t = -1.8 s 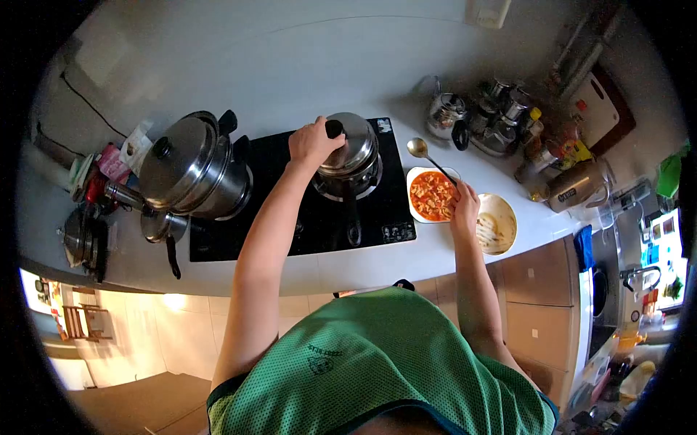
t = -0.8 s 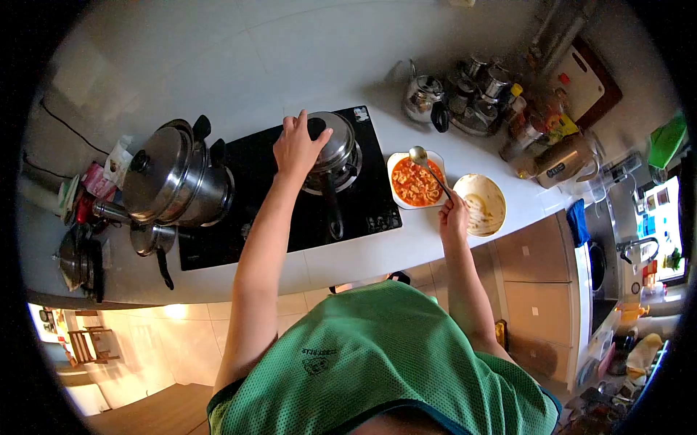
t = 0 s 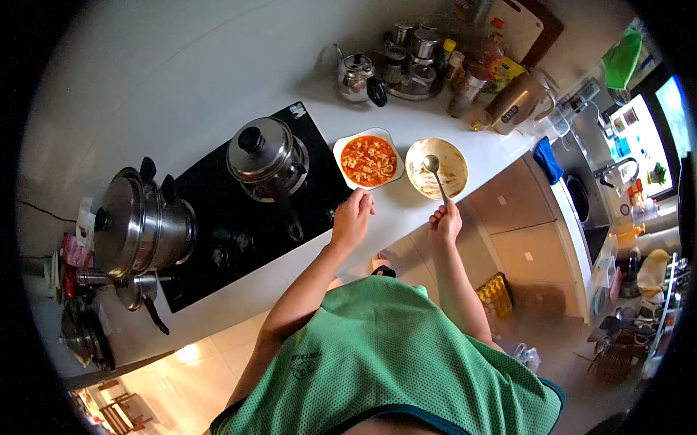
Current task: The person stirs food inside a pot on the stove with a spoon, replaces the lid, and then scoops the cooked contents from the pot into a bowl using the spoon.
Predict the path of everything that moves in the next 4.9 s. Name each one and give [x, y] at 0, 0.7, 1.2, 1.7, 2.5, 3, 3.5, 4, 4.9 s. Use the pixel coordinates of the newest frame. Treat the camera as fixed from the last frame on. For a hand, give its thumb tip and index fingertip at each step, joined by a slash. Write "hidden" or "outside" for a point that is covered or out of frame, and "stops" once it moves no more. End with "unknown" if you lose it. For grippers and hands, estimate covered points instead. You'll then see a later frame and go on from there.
left hand: [370, 196]/[370, 203] [361, 192]/[364, 203] [345, 189]/[352, 193] [273, 205]/[286, 214] [265, 223]/[266, 243] [270, 222]/[267, 242] [250, 228]/[256, 247] [222, 242]/[232, 243] [213, 241]/[225, 244]
right hand: [450, 199]/[445, 197] [440, 199]/[435, 202] [420, 217]/[409, 218] [341, 182]/[348, 196] [311, 184]/[314, 189] [315, 179]/[324, 194] [306, 184]/[312, 201] [289, 183]/[296, 200] [267, 163]/[272, 173]

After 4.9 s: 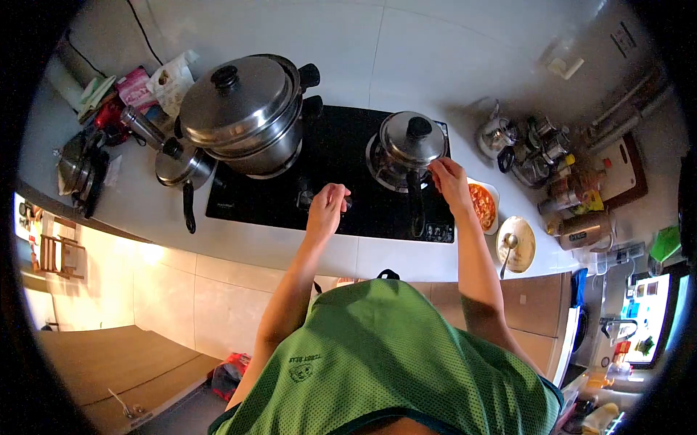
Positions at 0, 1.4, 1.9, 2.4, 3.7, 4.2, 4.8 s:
large domed steel lid with black knob: [235, 97] [235, 97] [237, 97] [247, 95] [204, 98] [235, 98] [237, 95]
left hand: [341, 186]/[346, 196] [333, 176]/[335, 184] [234, 81]/[228, 81] [237, 79]/[218, 73] [186, 80]/[174, 75] [225, 81]/[213, 69] [236, 68]/[215, 53]
right hand: [435, 160]/[430, 170] [439, 126]/[441, 123] [416, 125]/[424, 115] [408, 132]/[427, 122] [255, 112]/[262, 104] [338, 106]/[343, 98] [342, 210]/[341, 196]

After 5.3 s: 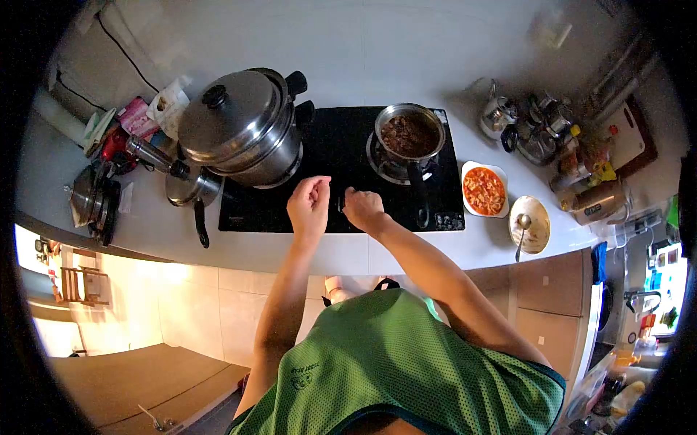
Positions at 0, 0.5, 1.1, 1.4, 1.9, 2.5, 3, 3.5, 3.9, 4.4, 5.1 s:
long metal spoon: [522, 234] [522, 234] [532, 237] [549, 192] [548, 196] [552, 195] [544, 202] [555, 212] [556, 206] [563, 224] [553, 219]
steel saucepan with black handle: [409, 135] [414, 136] [444, 142] [506, 175] [539, 203] [541, 203] [537, 211] [533, 208] [538, 207] stops
left hand: [325, 182]/[325, 178] [420, 188]/[429, 200] [447, 206]/[437, 220] [500, 241]/[491, 253] [523, 264]/[515, 273] [531, 267]/[526, 273] [531, 273]/[525, 278] [526, 274]/[515, 275] [531, 275]/[519, 276] stops
right hand: [348, 206]/[353, 198] [516, 236]/[519, 233] [531, 254]/[528, 257] [571, 223]/[566, 217] [561, 205]/[558, 203] [574, 203]/[570, 198] [561, 208]/[557, 204] [572, 218]/[569, 213] [568, 214]/[565, 210] [577, 230]/[574, 226] [571, 222]/[568, 217]

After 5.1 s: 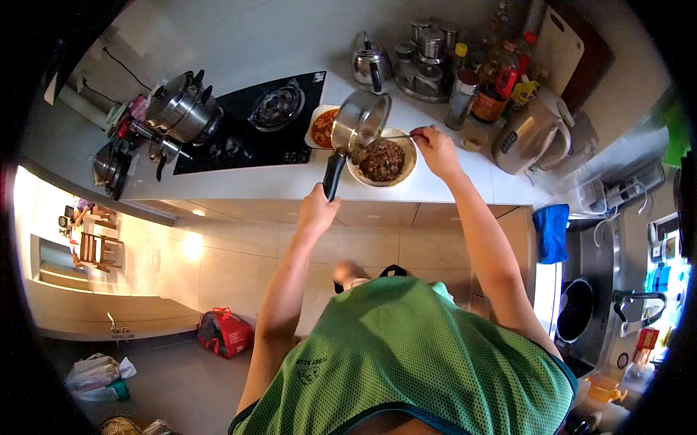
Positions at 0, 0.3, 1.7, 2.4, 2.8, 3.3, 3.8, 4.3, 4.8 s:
long metal spoon: [387, 137] [389, 132] [373, 105] [378, 129] [385, 133] [395, 131] [397, 111] [393, 111] [387, 128]
right hand: [416, 139]/[413, 134] [410, 133]/[410, 131] [393, 104]/[388, 111] [409, 126]/[405, 122] [411, 133]/[410, 131] [421, 134]/[417, 129] [416, 126]/[414, 121] [416, 133]/[411, 123] [411, 142]/[408, 139]

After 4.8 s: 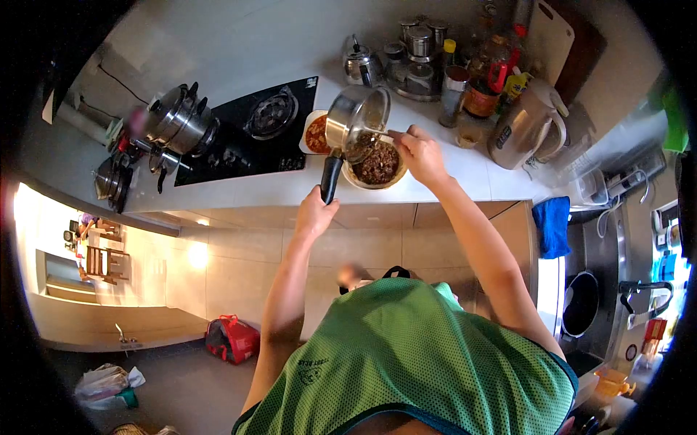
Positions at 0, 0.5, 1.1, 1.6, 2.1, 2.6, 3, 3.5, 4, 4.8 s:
long metal spoon: [376, 130] [371, 148] [377, 152] [382, 145] [384, 135] [372, 138] [373, 131] [378, 135] [385, 150] [381, 124]
steel saucepan with black handle: [358, 121] [355, 118] [351, 121] [355, 123] [352, 125] [349, 124] [351, 124] [350, 124] [342, 127] [349, 124]
right hand: [401, 143]/[398, 140] [395, 163]/[390, 150] [404, 171]/[394, 159] [405, 159]/[401, 151] [412, 152]/[407, 144] [396, 155]/[387, 145] [399, 147]/[393, 138] [406, 149]/[400, 141] [414, 160]/[408, 154] [407, 142]/[401, 134]

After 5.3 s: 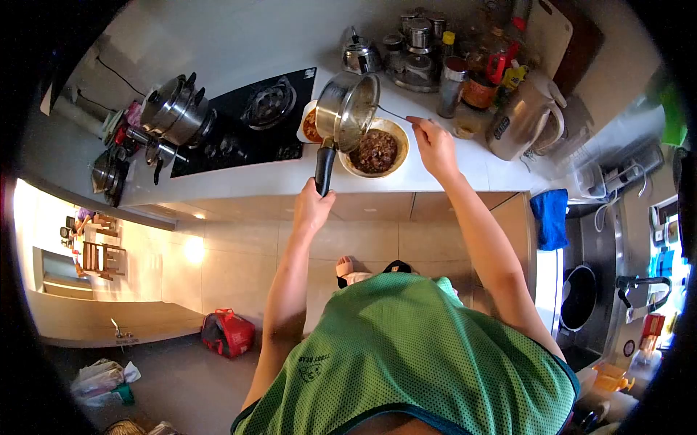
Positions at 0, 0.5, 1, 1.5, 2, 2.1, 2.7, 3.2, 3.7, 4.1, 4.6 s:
long metal spoon: [387, 112] [381, 125] [383, 132] [388, 123] [385, 130] [381, 135] [387, 132] [382, 132] [393, 119] [376, 138] [384, 111]
steel saucepan with black handle: [348, 110] [349, 108] [343, 110] [341, 108] [343, 105] [343, 104] [343, 104] [338, 103] [331, 102] [327, 96] [327, 107]
right hand: [416, 128]/[411, 124] [410, 131]/[405, 125] [416, 142]/[409, 134] [419, 142]/[414, 135] [412, 147]/[407, 139] [411, 150]/[406, 144] [415, 147]/[408, 140] [412, 153]/[405, 143] [418, 133]/[415, 129] [407, 149]/[403, 146] [411, 129]/[406, 122]

